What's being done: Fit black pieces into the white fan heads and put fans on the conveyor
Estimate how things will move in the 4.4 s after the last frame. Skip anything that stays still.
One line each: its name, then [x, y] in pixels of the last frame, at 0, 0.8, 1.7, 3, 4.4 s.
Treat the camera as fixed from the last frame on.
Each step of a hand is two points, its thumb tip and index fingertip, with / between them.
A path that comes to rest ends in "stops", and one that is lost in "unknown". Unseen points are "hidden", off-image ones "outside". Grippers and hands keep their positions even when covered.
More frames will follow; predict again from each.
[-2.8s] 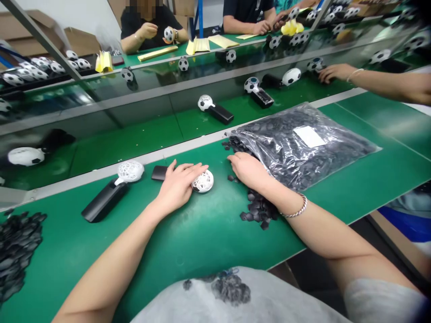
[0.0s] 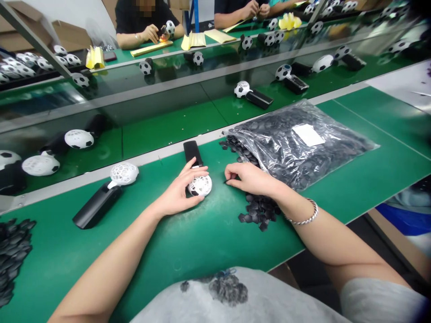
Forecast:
right hand: [229, 182]/[228, 182] [214, 188]/[210, 191] [207, 191]/[202, 199] [247, 171]/[245, 171] [213, 185]/[210, 186]

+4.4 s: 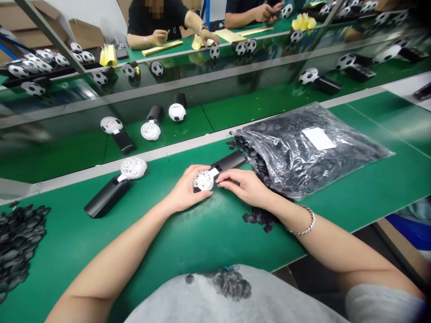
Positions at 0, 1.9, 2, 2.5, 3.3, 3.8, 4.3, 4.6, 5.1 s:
soccer-ball fan with black handle: [215, 172] [231, 96] [234, 94] [267, 94] stops
soccer-ball fan with black handle: [152, 125] [181, 112] [177, 104] [191, 171] [201, 181] [206, 187] [207, 185] [207, 185] [206, 189]
left hand: [211, 193]/[211, 169] [189, 121]/[179, 106] [186, 115]/[175, 97] [210, 170]/[197, 140] [201, 190]/[202, 163] [212, 200]/[209, 168] [215, 197]/[210, 171] [215, 196]/[210, 172] [207, 194]/[212, 172]
right hand: [220, 184]/[217, 184] [229, 99]/[234, 100] [231, 104]/[237, 98] [244, 184]/[242, 182] [227, 177]/[225, 178] [219, 193]/[221, 193] [214, 195]/[222, 191] [214, 195]/[223, 184] [241, 161]/[240, 162]

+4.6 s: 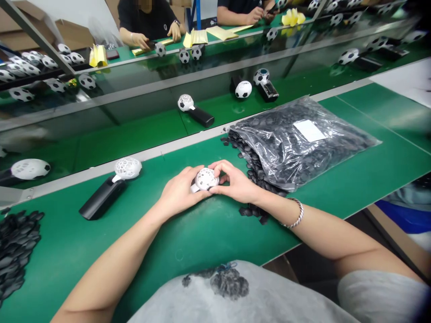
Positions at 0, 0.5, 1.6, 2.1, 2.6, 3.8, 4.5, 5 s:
soccer-ball fan with black handle: [202, 181] [205, 185] [190, 173] [190, 172] [193, 173] [200, 168] stops
left hand: [211, 192]/[206, 169] [203, 191]/[207, 168] [210, 194]/[211, 164] [213, 188]/[211, 164] [216, 196]/[213, 168] [207, 196]/[213, 175] [211, 192]/[215, 176] [206, 193]/[208, 170]
right hand: [210, 191]/[218, 179] [236, 156]/[235, 158] [214, 188]/[212, 190] [212, 184]/[218, 185] [246, 176]/[246, 171] [218, 189]/[215, 189] [215, 188]/[220, 186] [245, 187]/[244, 187]

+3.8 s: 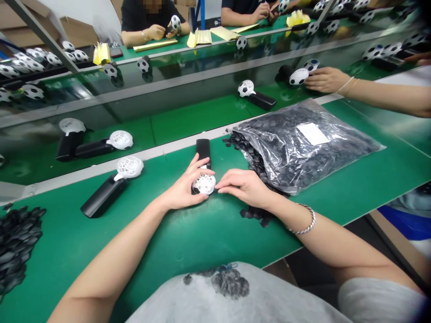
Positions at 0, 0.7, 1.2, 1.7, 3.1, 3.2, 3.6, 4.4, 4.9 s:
soccer-ball fan with black handle: [203, 170] [203, 170] [205, 168] [213, 175] [206, 179] [198, 169] [205, 96] [223, 94] [223, 94]
soccer-ball fan with black handle: [69, 138] [69, 138] [69, 138] [69, 138] [69, 138] [69, 138] [133, 111] [176, 159] [190, 183]
small black pentagon piece: hidden hidden hidden [225, 207] [225, 207] [225, 207] [225, 207] [226, 206] [219, 190]
left hand: [208, 197]/[214, 176] [212, 192]/[216, 177] [207, 194]/[209, 171] [205, 198]/[216, 177] [211, 189]/[211, 176] [204, 176]/[204, 163] [154, 116]/[140, 111] [173, 177]/[170, 155] [185, 195]/[187, 178]
right hand: [219, 190]/[216, 190] [216, 189]/[221, 187] [246, 188]/[246, 189] [222, 186]/[218, 184] [214, 186]/[217, 171] [220, 173]/[213, 154] [209, 105]/[213, 111] [229, 211]/[223, 206] [223, 193]/[217, 191]

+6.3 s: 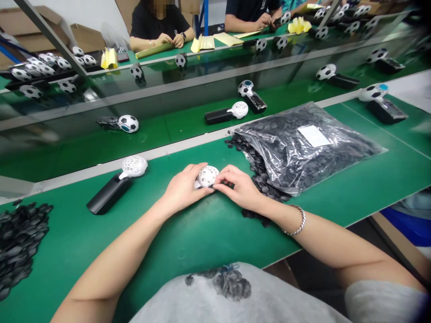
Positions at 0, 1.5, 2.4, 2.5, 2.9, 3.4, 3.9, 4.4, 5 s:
soccer-ball fan with black handle: [204, 179] [201, 179] [188, 177] [189, 175] [188, 175] [188, 174] [202, 171] [205, 166] [204, 165]
left hand: [212, 190]/[208, 165] [201, 188]/[206, 166] [189, 182]/[207, 165] [189, 181]/[207, 165] [207, 192]/[207, 166] [211, 188]/[207, 167] [202, 196]/[217, 173] [207, 193]/[214, 172] [213, 192]/[215, 170]
right hand: [216, 186]/[216, 186] [229, 137]/[228, 135] [222, 174]/[218, 174] [221, 178]/[216, 177] [213, 185]/[213, 186] [210, 184]/[215, 181] [236, 158]/[234, 158] [220, 179]/[218, 180] [213, 186]/[213, 187]

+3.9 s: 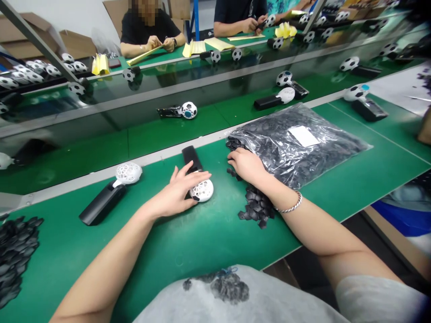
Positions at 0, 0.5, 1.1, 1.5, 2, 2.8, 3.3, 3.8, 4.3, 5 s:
soccer-ball fan with black handle: [197, 175] [200, 170] [200, 170] [202, 169] [201, 170] [206, 173] [206, 174] [205, 175] [206, 175] [185, 116]
soccer-ball fan with black handle: [13, 156] [13, 156] [13, 156] [13, 156] [13, 156] [13, 156] [13, 156] [13, 156] [13, 156] [105, 120]
left hand: [199, 200]/[212, 177] [204, 197]/[210, 175] [210, 196]/[210, 173] [207, 193]/[212, 176] [203, 195]/[205, 172] [200, 193]/[204, 173] [204, 191]/[205, 174] [206, 192]/[204, 173] [206, 188]/[205, 174] [130, 121]/[95, 115]
right hand: [231, 161]/[230, 160] [216, 183]/[214, 184] [209, 190]/[209, 191] [207, 188]/[211, 188] [235, 165]/[235, 165] [208, 187]/[206, 188] [205, 186]/[208, 186] [204, 184]/[210, 183] [204, 183]/[209, 183] [188, 122]/[192, 126]

